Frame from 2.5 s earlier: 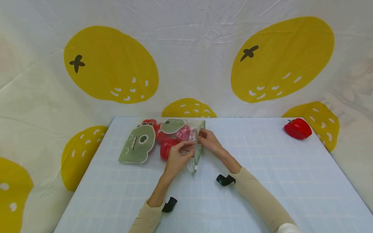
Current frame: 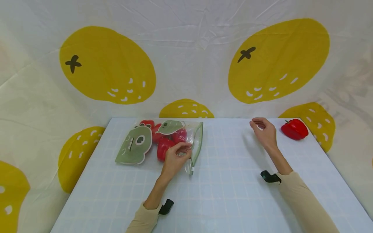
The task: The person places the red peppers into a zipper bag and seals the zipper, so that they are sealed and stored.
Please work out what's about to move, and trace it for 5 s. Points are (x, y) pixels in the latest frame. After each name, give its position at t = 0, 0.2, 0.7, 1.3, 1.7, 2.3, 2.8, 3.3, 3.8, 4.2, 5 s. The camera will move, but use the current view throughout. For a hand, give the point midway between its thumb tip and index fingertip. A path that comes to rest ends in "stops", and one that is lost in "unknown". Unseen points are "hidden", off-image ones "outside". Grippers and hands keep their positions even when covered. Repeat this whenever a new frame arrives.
red bell pepper: (294, 129) (294, 129) (294, 129) (293, 128) (293, 128) (292, 129) (289, 129) (279, 130) (270, 132) (260, 135) (233, 138)
right hand: (253, 120) (260, 119) (275, 118) (289, 121) (291, 122) (296, 124) (294, 123) (286, 123) (277, 125) (267, 128) (239, 132)

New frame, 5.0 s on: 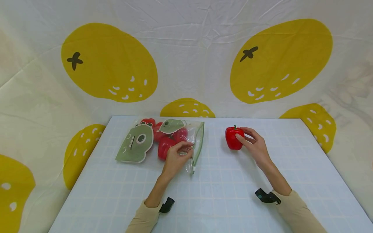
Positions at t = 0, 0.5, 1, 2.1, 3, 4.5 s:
red bell pepper: (235, 138) (220, 140) (208, 141) (194, 142) (186, 139) (183, 143)
left hand: (193, 149) (192, 149) (193, 149) (193, 149) (194, 149) (194, 159)
right hand: (241, 132) (225, 133) (213, 135) (199, 137) (193, 142) (202, 149)

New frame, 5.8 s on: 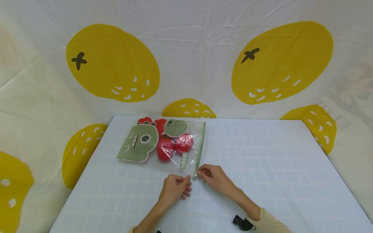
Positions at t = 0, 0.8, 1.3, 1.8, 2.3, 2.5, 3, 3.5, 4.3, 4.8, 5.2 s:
left hand: (190, 184) (194, 181) stops
right hand: (196, 175) (195, 176) (195, 177) (195, 174) (196, 168) (197, 166) (199, 159) (199, 152) (199, 145) (199, 141) (199, 136)

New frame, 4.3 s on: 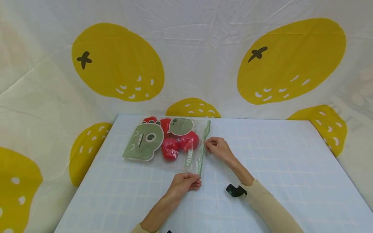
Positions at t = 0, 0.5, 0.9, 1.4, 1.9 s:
right hand: (204, 146) (204, 141) (204, 136) (205, 131) (207, 126)

